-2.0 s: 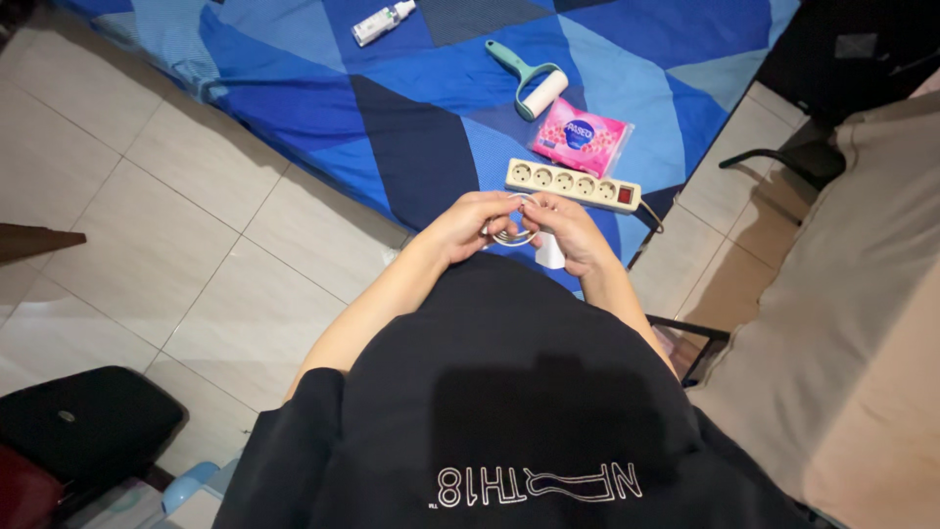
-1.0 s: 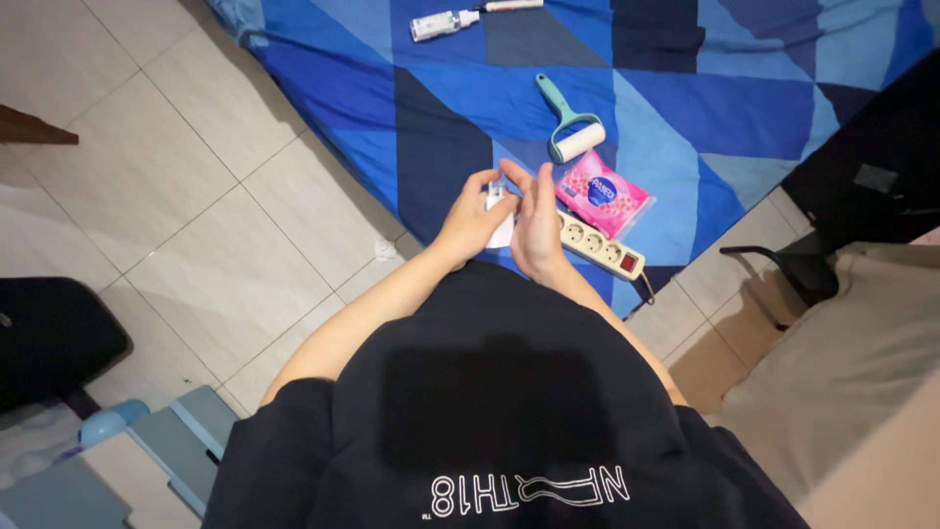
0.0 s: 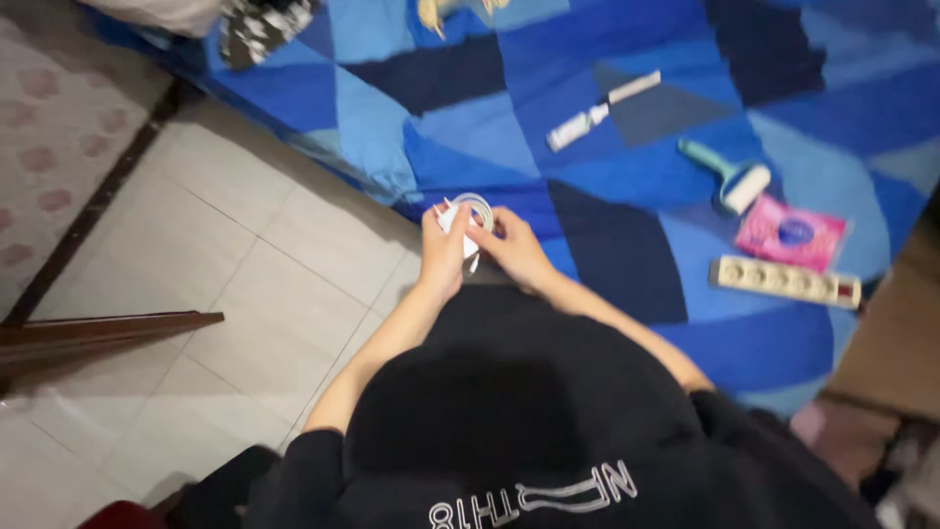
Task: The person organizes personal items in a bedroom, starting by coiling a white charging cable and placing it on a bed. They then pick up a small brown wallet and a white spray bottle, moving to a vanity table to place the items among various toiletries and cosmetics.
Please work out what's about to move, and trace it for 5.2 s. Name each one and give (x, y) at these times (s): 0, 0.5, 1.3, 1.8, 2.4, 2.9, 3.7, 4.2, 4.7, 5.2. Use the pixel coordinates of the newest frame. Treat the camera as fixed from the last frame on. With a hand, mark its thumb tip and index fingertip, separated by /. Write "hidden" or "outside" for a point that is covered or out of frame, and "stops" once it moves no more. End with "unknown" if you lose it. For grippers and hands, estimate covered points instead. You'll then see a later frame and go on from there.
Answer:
white charger with coiled cable: (464, 225) (420, 175) (466, 120) (439, 102) (395, 7) outside (421, 112) (504, 207) (578, 337) (762, 465)
white spray bottle: (577, 126) (577, 126) (641, 107) (539, 102) (490, 108) (470, 103) (486, 138) (556, 311) (511, 519) outside
white marker with black cap: (632, 88) (632, 88) (631, 88) (528, 85) (476, 92) (459, 84) (489, 109) (562, 292) (525, 503) outside
small brown wallet: hidden outside outside outside outside outside (465, 94) (558, 204) (641, 369) (860, 523)
left hand: (463, 207)/(453, 205) (418, 151)/(420, 150) (475, 106)/(471, 109) (444, 83)/(443, 91) outside outside (452, 96)/(459, 113) (546, 192)/(551, 219) (624, 341)/(605, 356) (816, 478)/(807, 495)
right hand: (472, 225)/(472, 221) (546, 148)/(561, 161) (620, 105)/(633, 119) (523, 112)/(523, 109) (474, 115)/(474, 120) (455, 108)/(460, 110) (475, 127)/(483, 128) (548, 298)/(562, 289) (517, 504)/(519, 487) outside

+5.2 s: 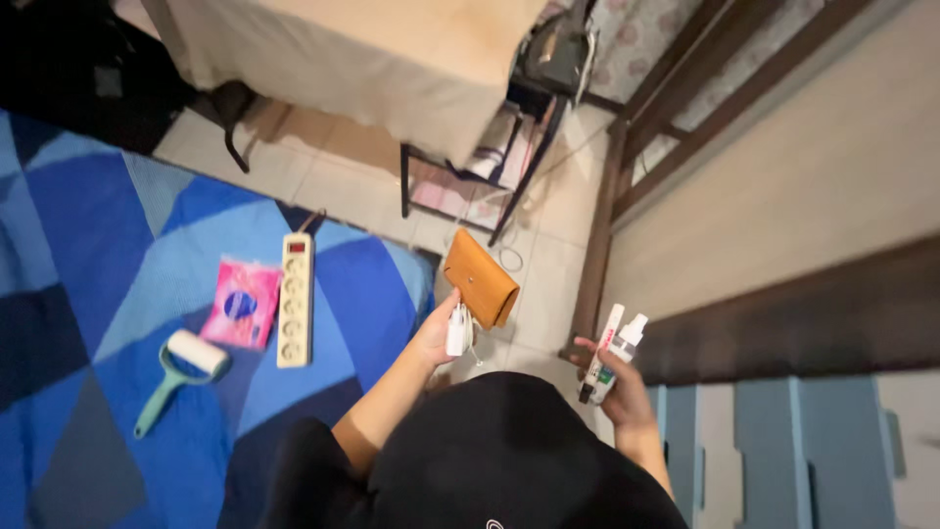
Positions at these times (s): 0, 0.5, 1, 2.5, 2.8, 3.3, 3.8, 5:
white charger with coiled cable: (460, 331) (435, 214) (427, 133) outside outside outside outside outside
white spray bottle: (615, 357) (623, 220) (565, 55) outside outside outside outside outside
white marker with black cap: (601, 353) (616, 212) (556, 52) outside outside outside outside outside
small brown wallet: (480, 278) (438, 138) (406, 43) outside outside outside outside outside
left hand: (457, 288)/(473, 295) (417, 180)/(435, 187) (394, 108)/(415, 98) outside outside outside outside outside
right hand: (604, 347)/(590, 332) (613, 214)/(601, 211) (551, 65)/(546, 63) outside outside outside outside outside

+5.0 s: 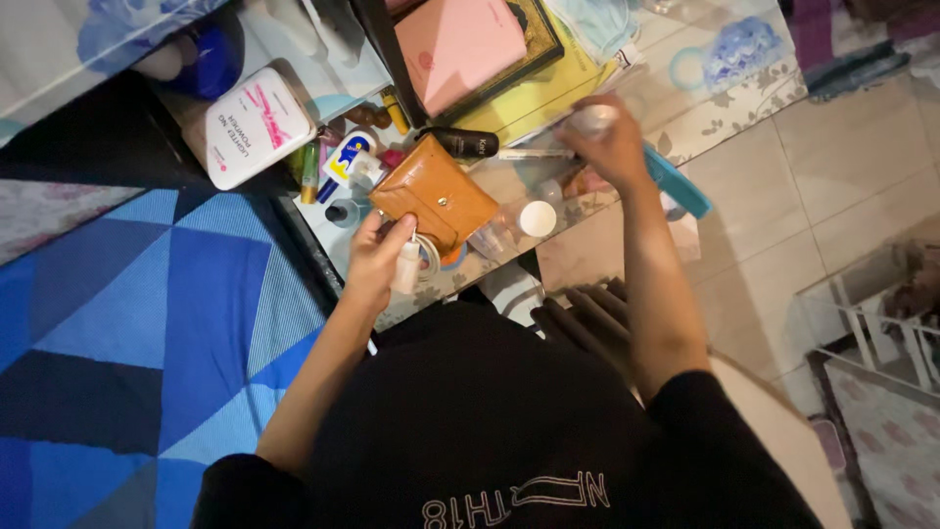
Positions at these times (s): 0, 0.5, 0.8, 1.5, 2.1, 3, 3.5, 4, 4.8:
white charger with coiled cable: (413, 263) (437, 293) (395, 313) (378, 291) (341, 296) (523, 160) (509, 165) (495, 170) (495, 170)
white spray bottle: (592, 122) (642, 295) (576, 359) (503, 395) (515, 423) (517, 439) (520, 421) (497, 443) (492, 438)
small brown wallet: (435, 197) (477, 253) (424, 294) (354, 335) (350, 361) (350, 361) (350, 361) (350, 361) (380, 312)
left hand: (410, 218)/(411, 201) (455, 262)/(458, 241) (413, 283)/(418, 271) (382, 262)/(376, 258) (326, 263)/(342, 269) (512, 145)/(508, 126) (521, 210)/(517, 138) (389, 271)/(393, 256) (398, 331)/(401, 306)
right hand: (564, 136)/(581, 112) (622, 282)/(652, 267) (566, 362)/(584, 339) (500, 395)/(503, 372) (522, 425)/(518, 403) (525, 441)/(520, 423) (526, 425)/(521, 405) (507, 447)/(499, 426) (505, 446)/(494, 424)

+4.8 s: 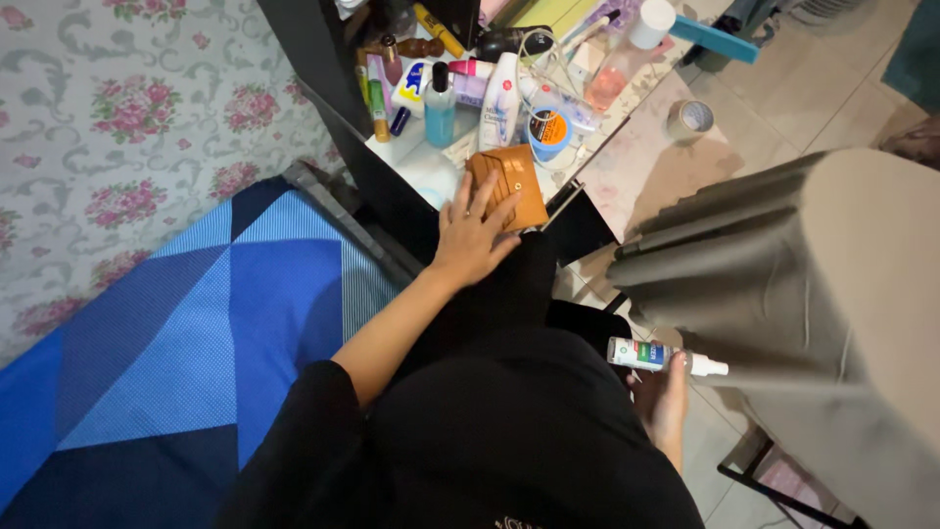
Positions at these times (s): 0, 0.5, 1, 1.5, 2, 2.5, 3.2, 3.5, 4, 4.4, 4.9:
white spray bottle: (662, 359) (659, 343) (625, 268) (503, 133) outside outside outside outside hidden hidden hidden
left hand: (518, 243)/(519, 196) (511, 240)/(516, 195) (513, 241)/(517, 194) (411, 225)/(377, 183) (396, 277)/(376, 248) (397, 275)/(384, 265) (459, 176)/(406, 128) (471, 135)/(423, 96) (465, 123)/(432, 100) stops
right hand: (687, 355)/(656, 346) (685, 338)/(652, 329) (638, 259)/(616, 254) (482, 157)/(490, 137) outside outside (470, 17)/outside (411, 14)/outside (385, 51)/(378, 18) (350, 30)/(344, 13) (428, 60)/(420, 45)

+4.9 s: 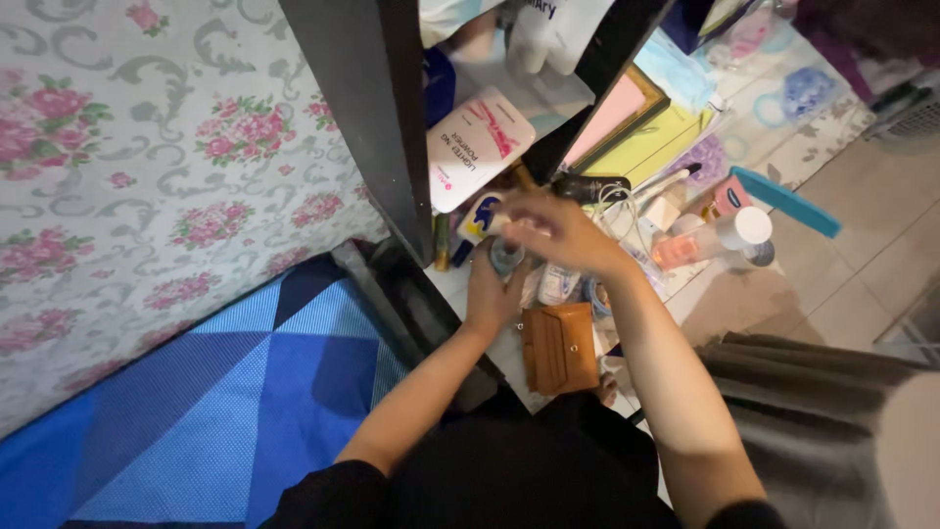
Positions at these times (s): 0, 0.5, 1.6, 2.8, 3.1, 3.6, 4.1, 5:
blue bottle with black cap: (507, 256) (597, 207) hidden hidden (476, 47) stops
white lotion bottle: (558, 281) (558, 281) (558, 281) (565, 247) (552, 248) (539, 240) outside hidden
left hand: (524, 264)/(495, 234) (539, 266)/(501, 229) (532, 263)/(511, 237) (521, 261)/(512, 244) (520, 262)/(513, 243) (518, 255)/(514, 242) (522, 256)/(519, 247) (523, 255)/(519, 249)
right hand: (509, 233)/(502, 210) (600, 233)/(636, 178) unknown

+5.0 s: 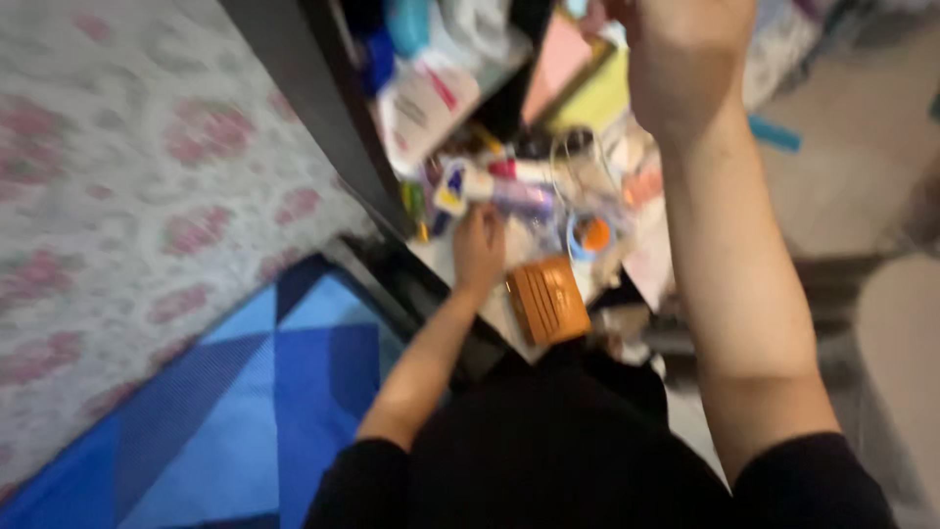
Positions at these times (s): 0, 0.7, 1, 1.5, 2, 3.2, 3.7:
small clear bottle with purple label: (600, 204) (600, 204) (599, 203) (602, 205) (865, 119) hidden hidden
peach toner bottle with white cap: (643, 185) (643, 185) (643, 185) (643, 185) (643, 185) (643, 185) (708, 146)

